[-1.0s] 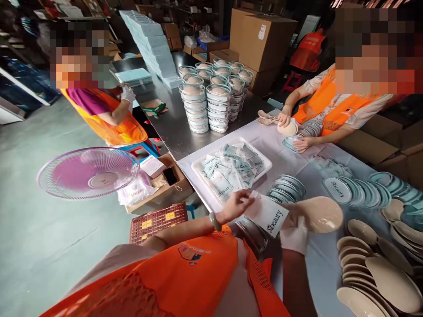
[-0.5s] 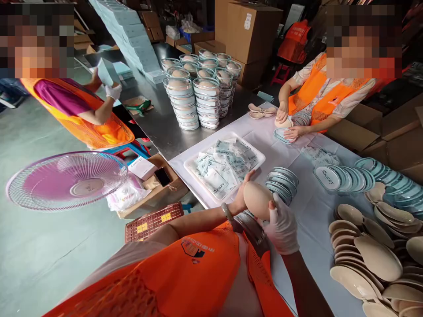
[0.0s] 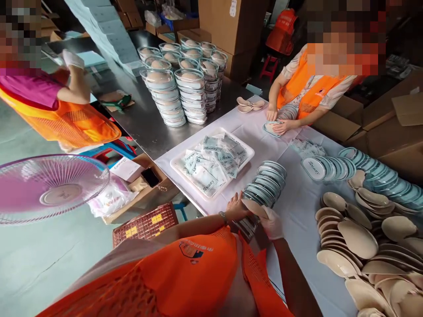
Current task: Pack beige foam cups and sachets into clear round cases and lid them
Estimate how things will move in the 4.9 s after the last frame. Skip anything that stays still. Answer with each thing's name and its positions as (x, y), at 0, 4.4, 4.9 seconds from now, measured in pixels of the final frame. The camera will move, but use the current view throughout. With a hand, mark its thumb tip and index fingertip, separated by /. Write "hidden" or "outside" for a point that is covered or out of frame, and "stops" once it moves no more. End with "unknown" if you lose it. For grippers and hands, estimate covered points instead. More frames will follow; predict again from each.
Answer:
left hand: (254, 213)/(242, 191) (247, 190)/(245, 181) (206, 178)/(206, 176)

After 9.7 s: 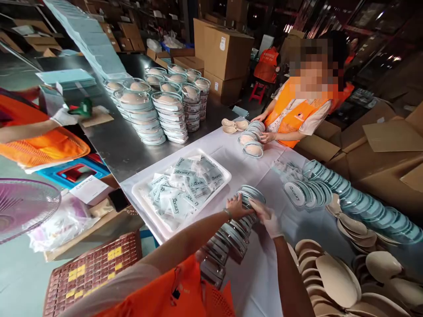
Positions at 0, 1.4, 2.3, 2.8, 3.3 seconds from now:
stack of clear round cases: (231, 233) (229, 223) (229, 223) (229, 230) (229, 230)
beige foam cup: hidden hidden (226, 252) (260, 197) hidden
left hand: (252, 210)/(240, 192) (166, 196)/(167, 194) (236, 251)/(239, 227) (256, 200)/(248, 183) (255, 201)/(245, 186)

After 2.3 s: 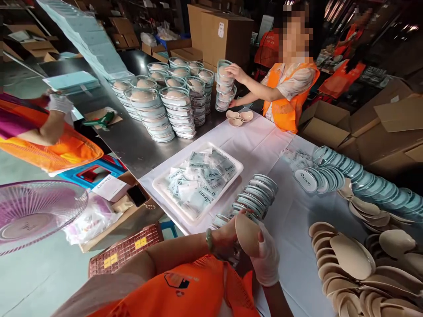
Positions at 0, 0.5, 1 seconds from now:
stack of clear round cases: (250, 204) (246, 216) (244, 216)
beige foam cup: (247, 234) (273, 185) hidden
left hand: (258, 233)/(257, 213) (269, 187)/(259, 172) (268, 189)/(256, 175)
right hand: (249, 243)/(257, 230) (277, 192)/(280, 188) (272, 194)/(269, 193)

